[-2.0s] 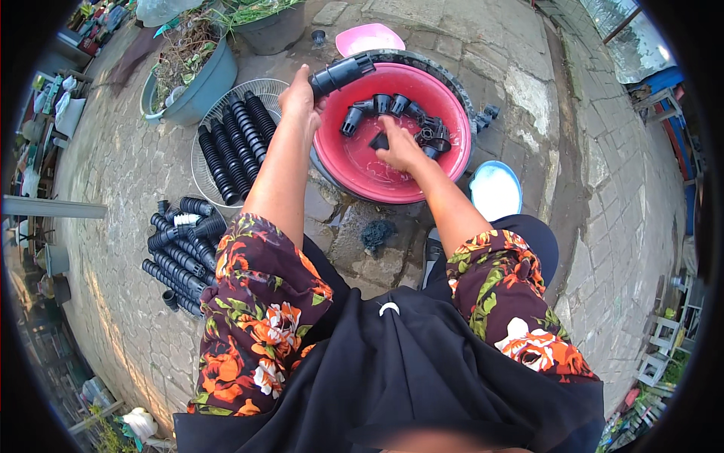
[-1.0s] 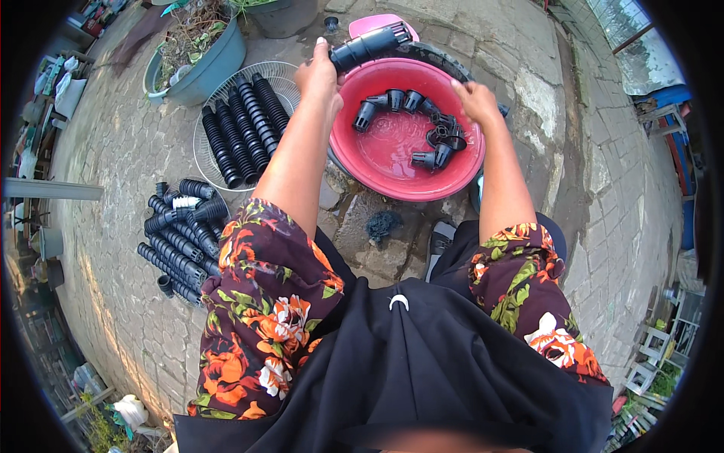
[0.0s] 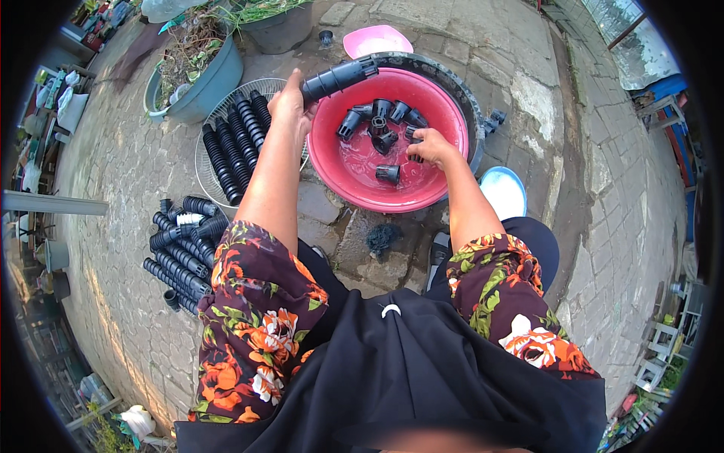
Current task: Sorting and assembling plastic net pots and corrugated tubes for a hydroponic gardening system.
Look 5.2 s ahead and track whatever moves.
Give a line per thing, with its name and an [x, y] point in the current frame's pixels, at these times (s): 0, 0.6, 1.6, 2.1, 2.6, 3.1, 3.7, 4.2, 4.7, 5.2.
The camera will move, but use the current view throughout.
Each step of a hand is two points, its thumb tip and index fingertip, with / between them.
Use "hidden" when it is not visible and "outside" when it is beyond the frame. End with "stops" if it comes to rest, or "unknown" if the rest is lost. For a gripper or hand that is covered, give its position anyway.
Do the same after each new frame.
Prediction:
stack of black net pots: [336, 79] [318, 82] [316, 95] [332, 83] [329, 91] [330, 82] [330, 99] [347, 82] [341, 77] [334, 87]
black net pot: hidden [349, 145] [381, 82] [367, 72] hidden hidden hidden hidden hidden hidden
black net pot: hidden hidden [390, 158] [390, 158] [396, 150] [371, 66] hidden hidden hidden hidden
black net pot: hidden hidden [367, 119] [367, 119] [367, 119] [367, 119] [375, 119] [392, 62] hidden hidden
left hand: [300, 69]/[300, 86] [279, 78]/[282, 91] [285, 75]/[284, 96] [292, 75]/[293, 87] [292, 79]/[287, 94] [285, 82]/[283, 97] [285, 91]/[281, 104] [297, 83]/[293, 97] [291, 79]/[288, 93] [286, 82]/[280, 96]
right hand: [406, 157]/[412, 146] [350, 134]/[345, 125] [399, 81]/[392, 72] [381, 61]/[369, 54] [390, 146]/[391, 132] [379, 61]/[376, 59] [370, 124]/[384, 108] [393, 62]/[400, 53] [397, 137]/[391, 121] [398, 119]/[400, 102]

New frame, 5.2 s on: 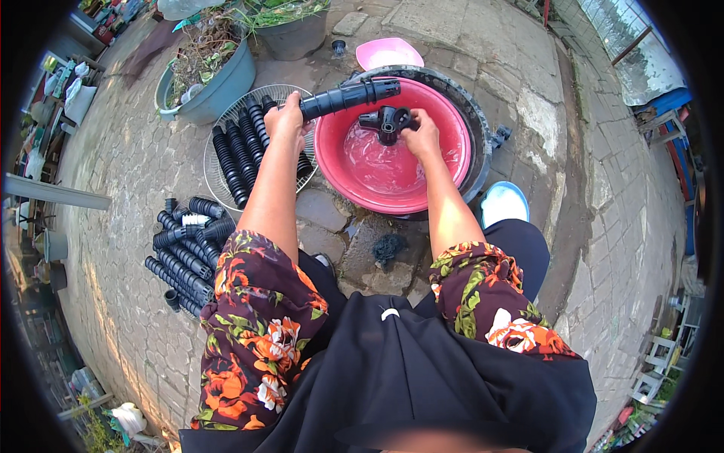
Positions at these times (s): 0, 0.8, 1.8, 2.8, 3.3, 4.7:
black net pot: hidden hidden hidden [407, 118] [424, 98] hidden
right hand: [405, 132]/[408, 115] [416, 150]/[417, 146] [431, 152]/[443, 134] [413, 124]/[405, 107] [428, 104]/[435, 95] [411, 146]/[407, 132]

